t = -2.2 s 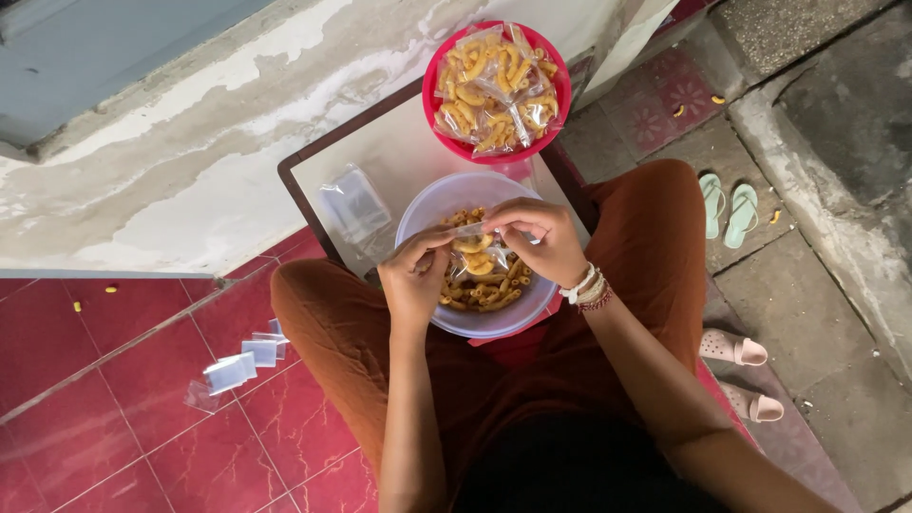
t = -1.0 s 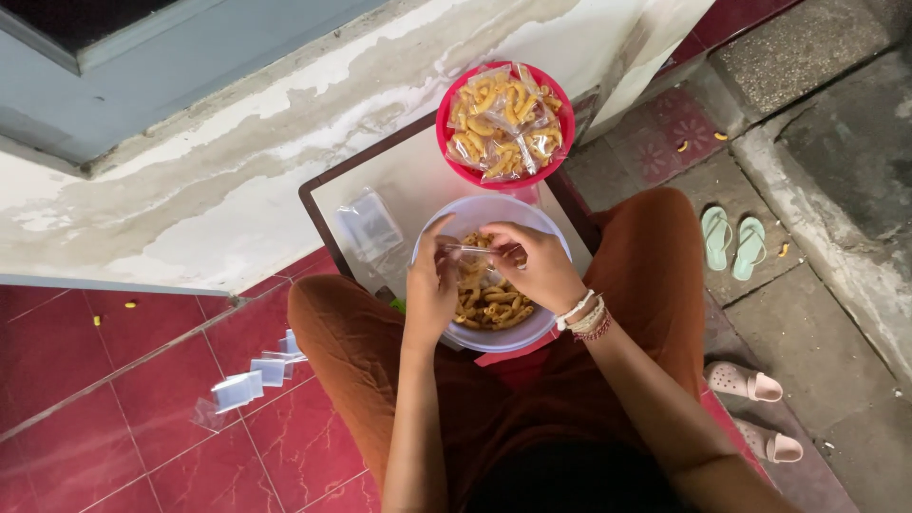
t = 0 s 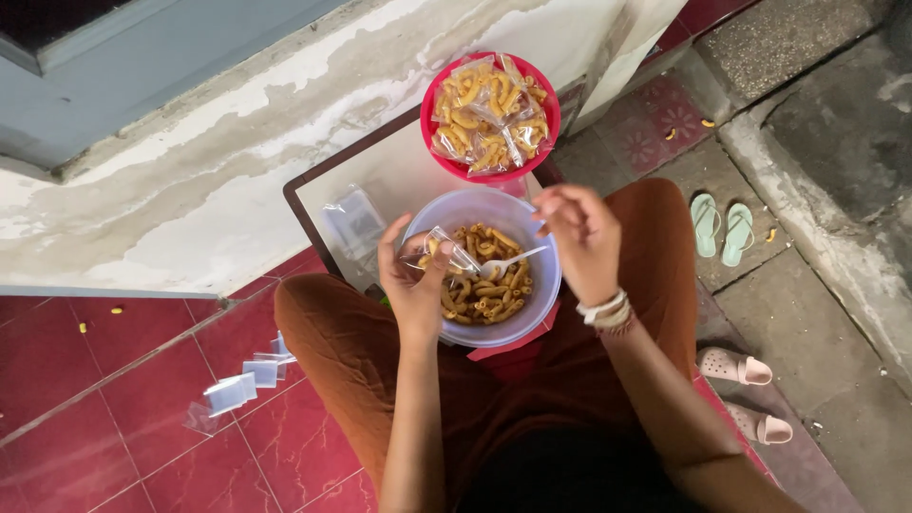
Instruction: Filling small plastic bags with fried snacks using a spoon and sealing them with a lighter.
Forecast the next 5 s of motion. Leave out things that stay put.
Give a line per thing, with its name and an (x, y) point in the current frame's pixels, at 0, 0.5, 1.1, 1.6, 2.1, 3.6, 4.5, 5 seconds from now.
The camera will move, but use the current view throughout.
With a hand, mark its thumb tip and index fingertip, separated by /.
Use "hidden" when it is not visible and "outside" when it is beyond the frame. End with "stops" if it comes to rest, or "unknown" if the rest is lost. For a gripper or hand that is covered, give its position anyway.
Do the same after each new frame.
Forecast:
small clear plastic snack bag: (443, 254) (454, 272) (455, 268) (465, 273) (462, 250) (481, 219) (462, 158) (483, 105)
small teal stapler: hidden hidden (528, 236) (503, 261) (509, 239) (508, 251) hidden hidden
left hand: (448, 245)/(410, 218) (460, 263)/(424, 220) (475, 261)/(437, 210) (481, 275)/(452, 218) (487, 268)/(442, 214) (473, 251)/(464, 223) (451, 192)/(435, 169) (482, 139)/(471, 125)
right hand: (547, 209)/(548, 193) (529, 227)/(538, 222) (532, 248)/(522, 226) (502, 270)/(500, 262) (510, 249)/(509, 254) (513, 259)/(511, 265) (542, 242)/(565, 236) (537, 253)/(552, 233)

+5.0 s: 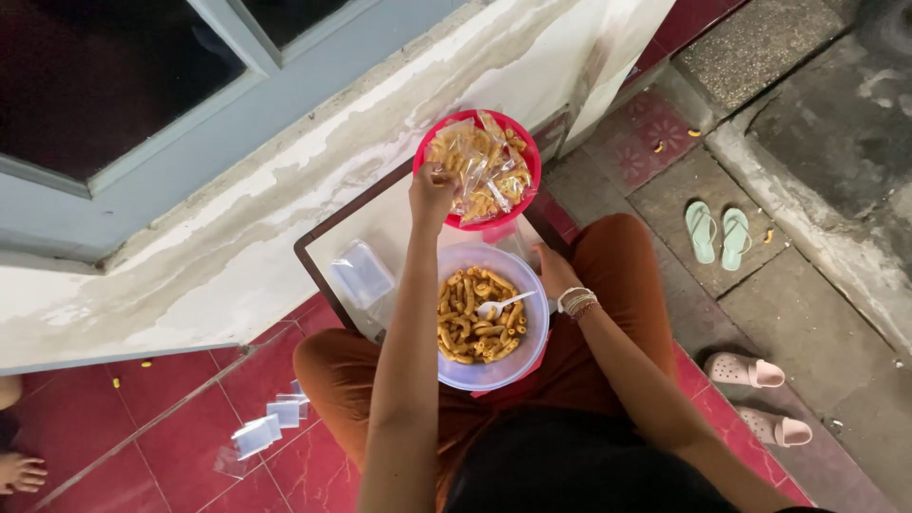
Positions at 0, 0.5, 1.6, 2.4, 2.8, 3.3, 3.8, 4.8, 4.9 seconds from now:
small clear plastic snack bag: (446, 154) (458, 141) (413, 140) stops
small clear plastic snack bag: hidden hidden (543, 212) (432, 290) (428, 296) (430, 289) (430, 289) (407, 297) (424, 294)
white plastic spoon: (502, 304) (502, 304) (502, 304) (474, 303) (468, 287) (463, 300) (458, 313) (471, 297) (480, 276)
left hand: (455, 177)/(444, 165) (469, 170)/(458, 156) (474, 305)/(467, 285) (431, 288)/(433, 283) (439, 298)/(437, 290) (438, 291)/(431, 284) (436, 292)/(430, 284) (420, 306)/(419, 301) (434, 306)/(434, 301)
right hand: (520, 275)/(534, 254) (524, 249)/(534, 246) (563, 238)/(564, 233) (494, 302)/(495, 298) (492, 287)/(492, 280) (464, 287)/(456, 282) (472, 305)/(466, 307) (508, 294)/(499, 289) (521, 276)/(512, 271)

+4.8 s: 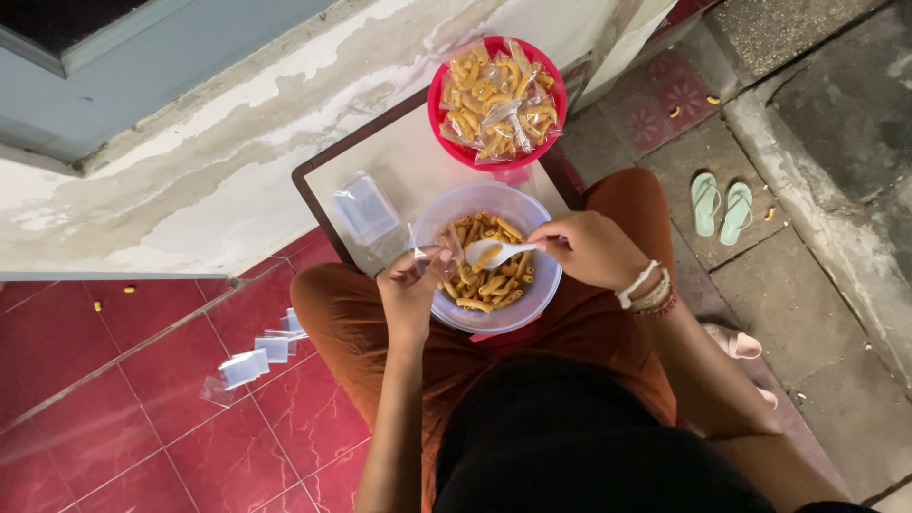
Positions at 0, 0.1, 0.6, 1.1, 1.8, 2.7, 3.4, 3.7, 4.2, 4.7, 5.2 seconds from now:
small clear plastic snack bag: (432, 247) (449, 246) (469, 258) (478, 262) (483, 257) (479, 259) (474, 275) (480, 262) (447, 247) (443, 253) (459, 251)
white plastic spoon: (500, 251) (513, 229) (506, 223) (508, 218) (514, 201) (525, 223) (508, 248) (533, 208) (515, 215) (496, 246) (485, 265)
left hand: (445, 257)/(444, 252) (459, 259)/(458, 254) (478, 269)/(480, 263) (481, 275)/(481, 268) (481, 272)/(484, 265) (482, 273)/(483, 258) (495, 281)/(491, 253) (473, 262)/(478, 257) (455, 258)/(450, 251) (441, 258)/(432, 244) (441, 258)/(435, 243)
right hand: (538, 251)/(529, 245) (556, 231)/(546, 226) (556, 222)/(547, 213) (556, 219)/(546, 212) (566, 215)/(556, 203) (582, 227)/(573, 216) (569, 244)/(547, 233) (590, 217)/(578, 207) (560, 222)/(553, 212) (505, 243)/(509, 245) (499, 261)/(496, 261)

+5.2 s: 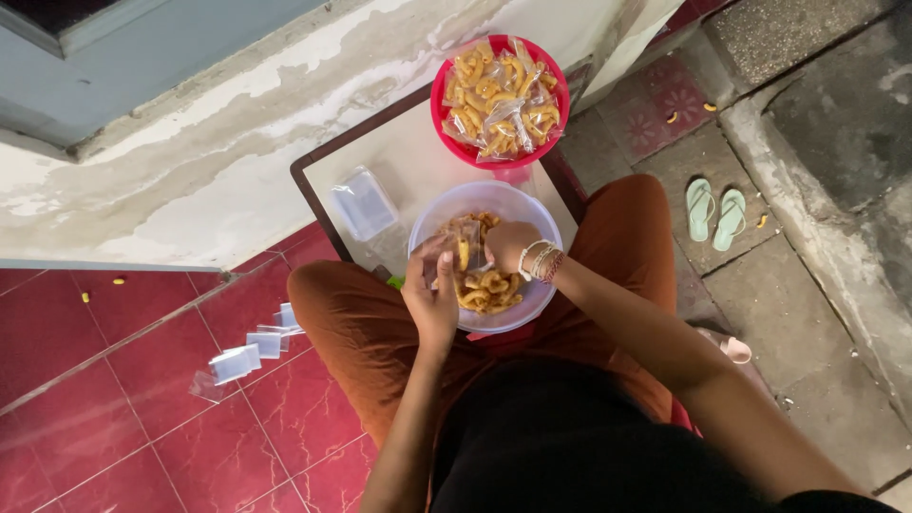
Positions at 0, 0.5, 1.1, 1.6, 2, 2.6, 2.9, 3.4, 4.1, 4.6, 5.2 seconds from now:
small clear plastic snack bag: (465, 248) (438, 254) (447, 244) (466, 247) (470, 251) (462, 246) (461, 249) (460, 251) (455, 247) stops
white plastic spoon: (487, 264) (470, 280) (501, 230) (511, 201) (502, 216) (514, 210) (497, 241) (485, 269) (470, 275) stops
left hand: (446, 254)/(440, 238) (428, 249)/(423, 228) (452, 260)/(432, 236) (470, 266)/(458, 247) (471, 266)/(460, 245) (439, 251)/(456, 244) (438, 249)/(444, 243) (432, 252)/(442, 243) (429, 249)/(432, 234) stops
right hand: (501, 259)/(498, 260) (493, 263)/(489, 267) (536, 225)/(529, 227) (571, 198)/(556, 192) (555, 212)/(546, 203) (549, 205)/(550, 203) (518, 237)/(519, 239) (503, 257)/(494, 260) (499, 256)/(490, 259) (496, 268)/(492, 267) (498, 256)/(492, 261)

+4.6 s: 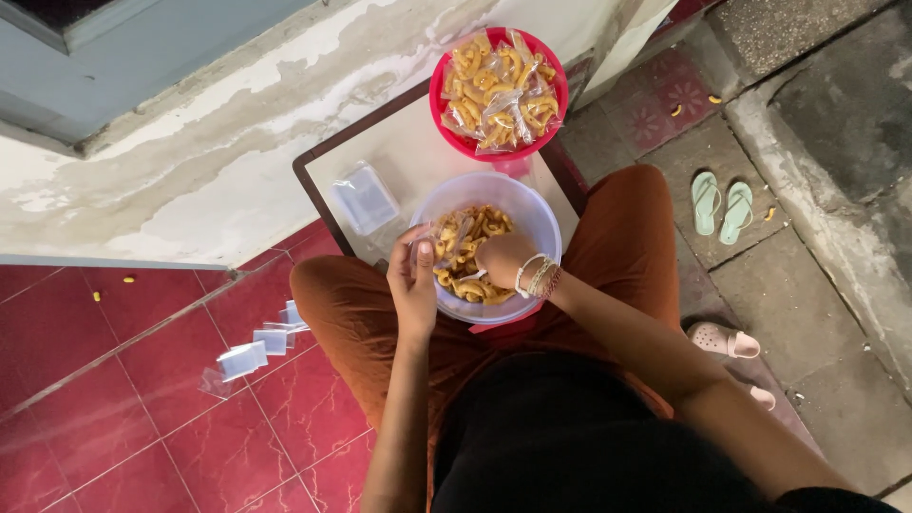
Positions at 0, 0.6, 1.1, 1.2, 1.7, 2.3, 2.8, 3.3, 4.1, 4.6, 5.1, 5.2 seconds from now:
white plastic spoon: (475, 275) (468, 271) (475, 265) (478, 270) (473, 276) (489, 234) (499, 189) (496, 186) (493, 217) (493, 223) (494, 256) (479, 282)
left hand: (425, 244)/(428, 228) (424, 245)/(428, 229) (425, 242)/(429, 227) (425, 245)/(429, 229) (424, 246)/(429, 230) (410, 248)/(423, 231) (425, 246)/(449, 228) (426, 247)/(450, 230) (449, 246)/(460, 228) (449, 244)/(461, 236) (446, 246)/(448, 229) (446, 247)/(447, 231)
right hand: (496, 266)/(491, 265) (497, 253)/(491, 259) (494, 260)/(491, 256) (499, 262)/(492, 259) (494, 262)/(489, 266) (526, 224)/(514, 227) (556, 184)/(537, 179) (565, 191)/(532, 173) (558, 205)/(527, 195) (553, 203)/(527, 201) (516, 253)/(514, 250) (503, 274)/(504, 256)

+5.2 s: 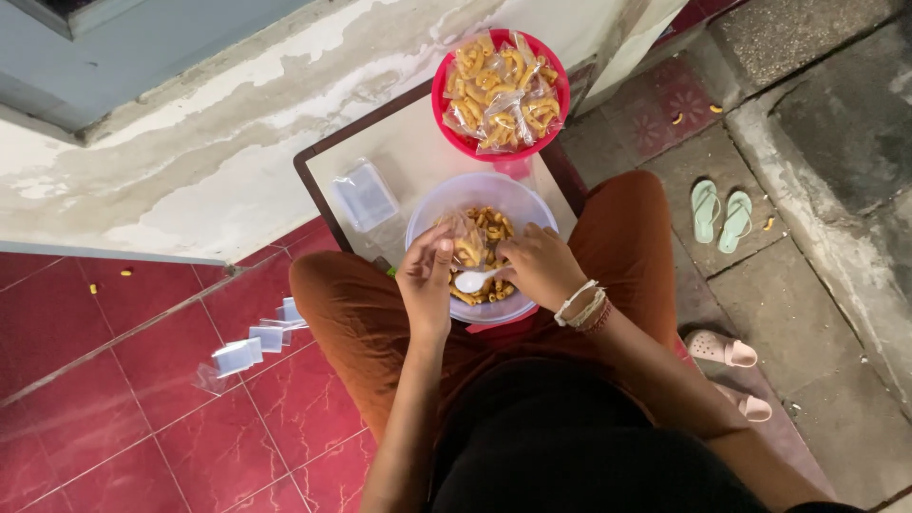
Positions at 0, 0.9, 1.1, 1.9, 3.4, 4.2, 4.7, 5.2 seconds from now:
small clear plastic snack bag: (466, 244) (478, 250) (481, 255) (492, 262) (502, 290) (506, 282) stops
white plastic spoon: (479, 278) (490, 242) (493, 232) stops
left hand: (446, 243)/(447, 227) (473, 250)/(471, 241) (471, 248)/(469, 237) (468, 248)/(471, 227) (478, 274)/(483, 259) (475, 267)/(485, 256) (481, 266)/(482, 250) (490, 273)/(481, 248)
right hand: (503, 271)/(504, 253) (490, 247)/(487, 238) (491, 248)/(486, 239) (503, 233)/(495, 221) (515, 256)/(504, 249) (517, 265)/(511, 253) (518, 256)/(512, 242) (520, 255)/(511, 237)

